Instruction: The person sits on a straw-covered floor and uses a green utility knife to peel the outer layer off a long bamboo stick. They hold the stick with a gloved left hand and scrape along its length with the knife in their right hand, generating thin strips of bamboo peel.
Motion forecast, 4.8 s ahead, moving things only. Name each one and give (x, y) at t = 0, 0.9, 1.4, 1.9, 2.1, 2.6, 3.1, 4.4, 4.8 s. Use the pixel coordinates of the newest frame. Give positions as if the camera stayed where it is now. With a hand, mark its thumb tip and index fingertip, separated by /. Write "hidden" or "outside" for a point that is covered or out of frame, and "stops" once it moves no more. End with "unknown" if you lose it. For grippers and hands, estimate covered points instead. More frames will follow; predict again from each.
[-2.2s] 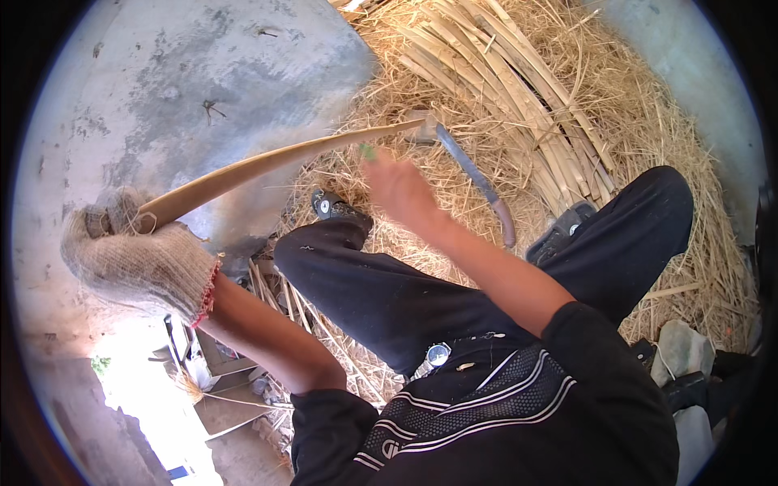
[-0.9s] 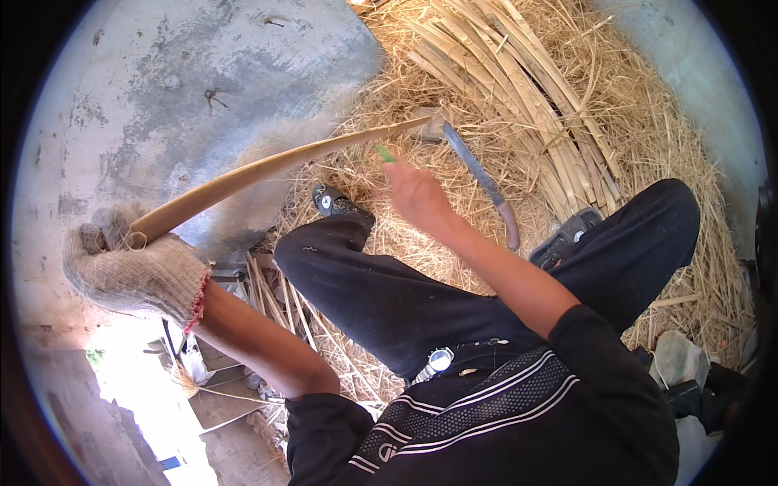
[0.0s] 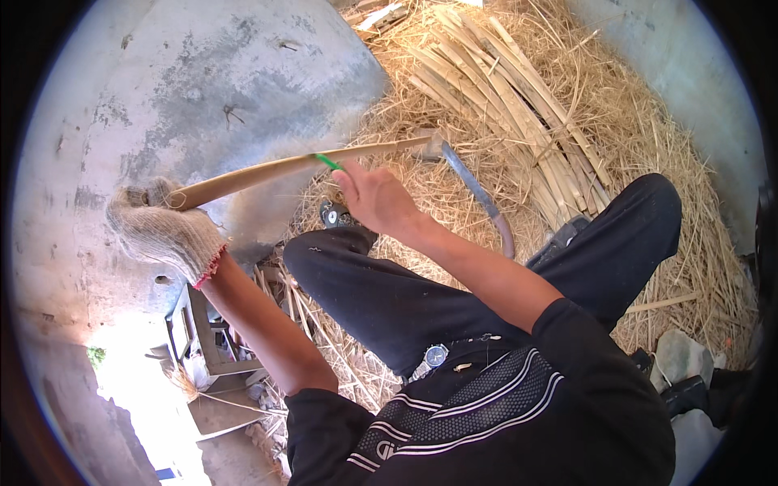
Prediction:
long bamboo strip: (289, 164) (295, 160) (304, 131) (299, 132) (297, 134) (277, 144) (278, 160) (295, 159) (284, 167)
green utility knife: (328, 163) (409, 150) (422, 124) (400, 133) (425, 124) (422, 117) (446, 101) (374, 169) (361, 173)
left hand: (121, 202)/(133, 191) (116, 196)/(128, 185) (156, 121)/(152, 133) (144, 142)/(131, 139) (143, 142)/(126, 142) (128, 158)/(134, 153) (128, 192)/(132, 185) (148, 166)/(150, 210) (140, 172)/(142, 213)
right hand: (349, 175)/(358, 184) (413, 155)/(424, 156) (444, 128)/(442, 116) (402, 139)/(410, 147) (404, 128)/(415, 141) (401, 127)/(411, 134) (445, 117)/(447, 124) (376, 197)/(389, 198) (371, 185)/(385, 185)

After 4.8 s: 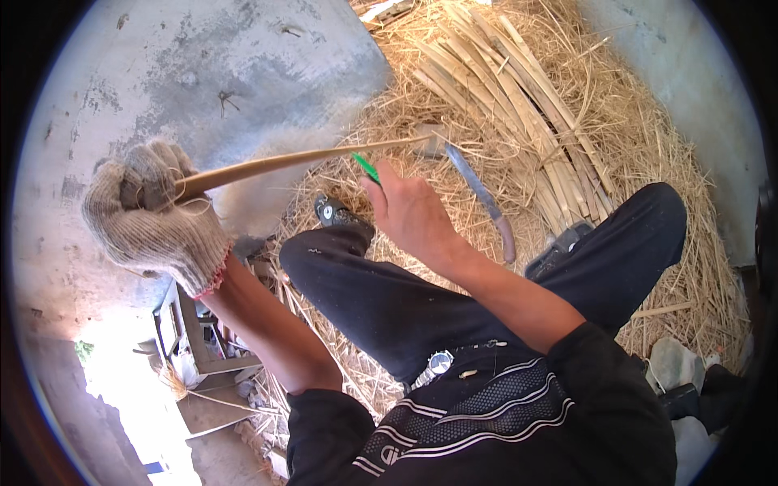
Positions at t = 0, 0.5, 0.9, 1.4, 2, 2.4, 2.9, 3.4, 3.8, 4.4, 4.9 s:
long bamboo strip: (292, 159) (298, 153) (289, 164) (288, 159) (307, 138) (308, 139) (298, 137) (298, 136) (304, 136) (311, 125) (303, 154)
green utility knife: (366, 168) (382, 152) (387, 161) (440, 161) (394, 151) (427, 152) (380, 148) (405, 143) (408, 140) (404, 139) (421, 147)
left hand: (121, 162)/(124, 211) (123, 167)/(130, 199) (127, 182)/(133, 212) (117, 169)/(121, 206) (111, 151)/(115, 187) (108, 152)/(115, 160) (105, 151)/(109, 144) (102, 147)/(111, 145) (105, 141)/(117, 140) (124, 102)/(125, 143) (122, 162)/(135, 163)
right hand: (377, 181)/(391, 181) (385, 162)/(399, 164) (406, 170)/(414, 170) (445, 179)/(446, 171) (392, 173)/(402, 170) (425, 168)/(430, 166) (386, 165)/(388, 160) (406, 156)/(415, 154) (421, 153)/(421, 150) (405, 152)/(413, 153) (419, 160)/(428, 164)

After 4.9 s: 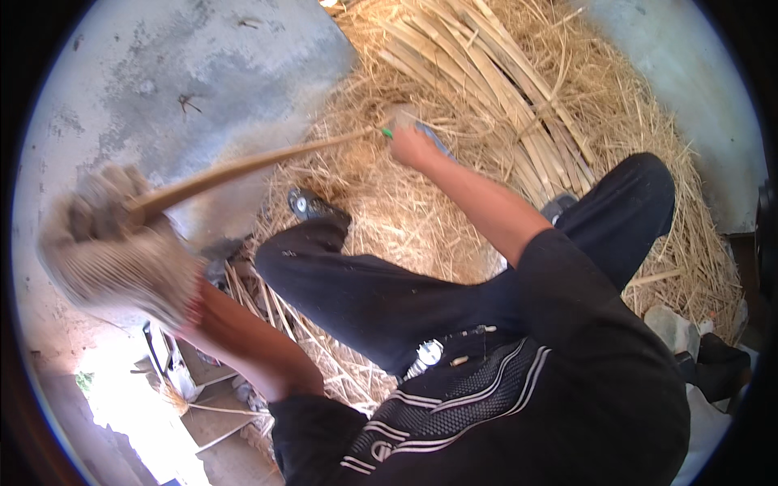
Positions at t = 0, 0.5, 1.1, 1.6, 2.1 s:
long bamboo strip: (255, 163) (226, 139) (246, 119) (240, 110) (258, 86)
green utility knife: (388, 132) (421, 105) (472, 244) stops
machete with wooden handle: (440, 146) (449, 161) (456, 174) (449, 161) (461, 137)
right hand: (387, 146)/(397, 148) (419, 104)/(413, 122) (482, 217)/(490, 203) (457, 182)/(458, 188) (475, 186)/(489, 184)

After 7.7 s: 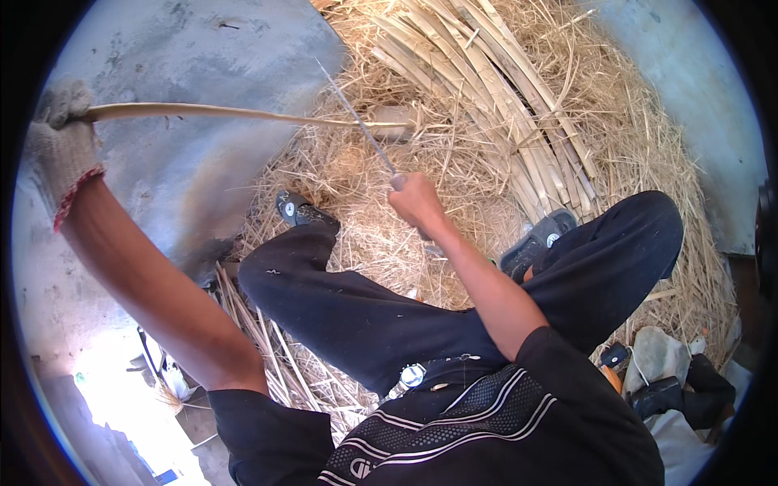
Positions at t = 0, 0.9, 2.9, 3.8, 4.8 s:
long bamboo strip: hidden (221, 113) (225, 104) (221, 122) (215, 138)
machete with wooden handle: (378, 151) (396, 148) (380, 165) (335, 145) (354, 165)
right hand: (387, 188)/(393, 198) (408, 188)/(410, 193) (388, 193)/(391, 196) (359, 197)/(364, 202) (383, 207)/(377, 208)

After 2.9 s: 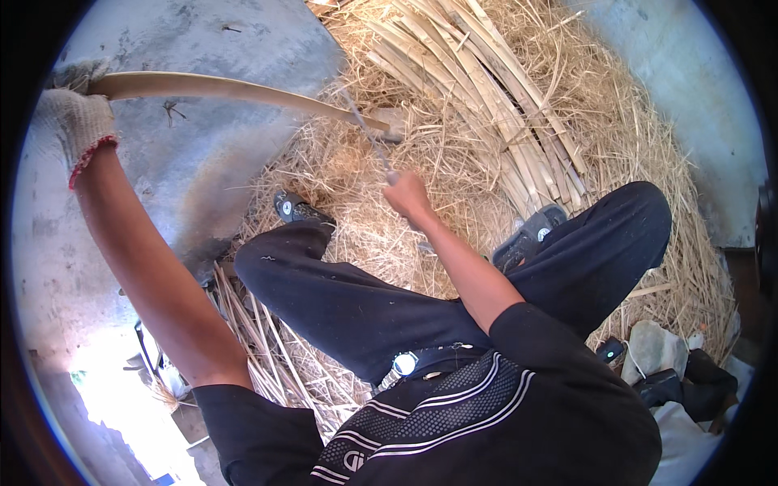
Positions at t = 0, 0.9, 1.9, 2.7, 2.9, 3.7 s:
long bamboo strip: (241, 90) (236, 106) (230, 121) (234, 113) (239, 100) (235, 98)
machete with wooden handle: (382, 160) (340, 137) (357, 156) (358, 150) (395, 157) (347, 143)
right hand: (389, 187)/(392, 191) (361, 187)/(365, 192) (384, 197)/(378, 199) (384, 194)/(387, 197) (414, 189)/(413, 191) (363, 197)/(371, 201)

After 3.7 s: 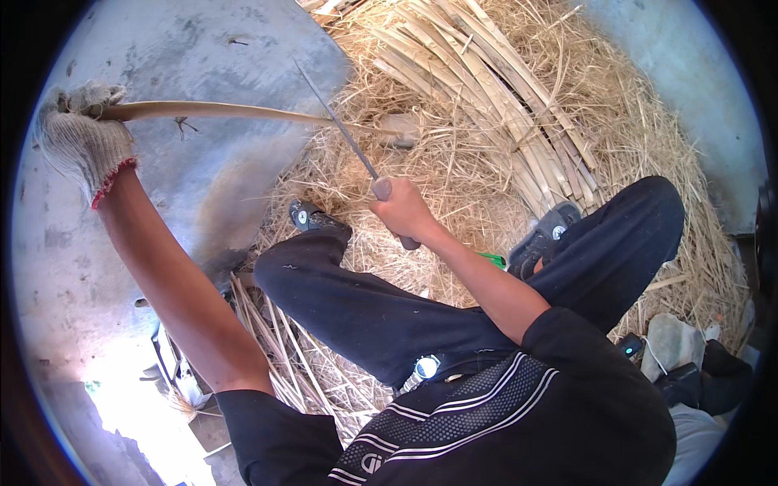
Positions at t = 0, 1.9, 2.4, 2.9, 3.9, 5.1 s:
machete with wooden handle: (357, 151) (399, 160) (396, 162) (398, 166) (398, 166) (419, 164)
right hand: (376, 204)/(385, 207) (412, 198)/(413, 203) (414, 196)/(412, 193) (414, 198)/(417, 202) (410, 194)/(411, 201) (426, 183)/(433, 190)

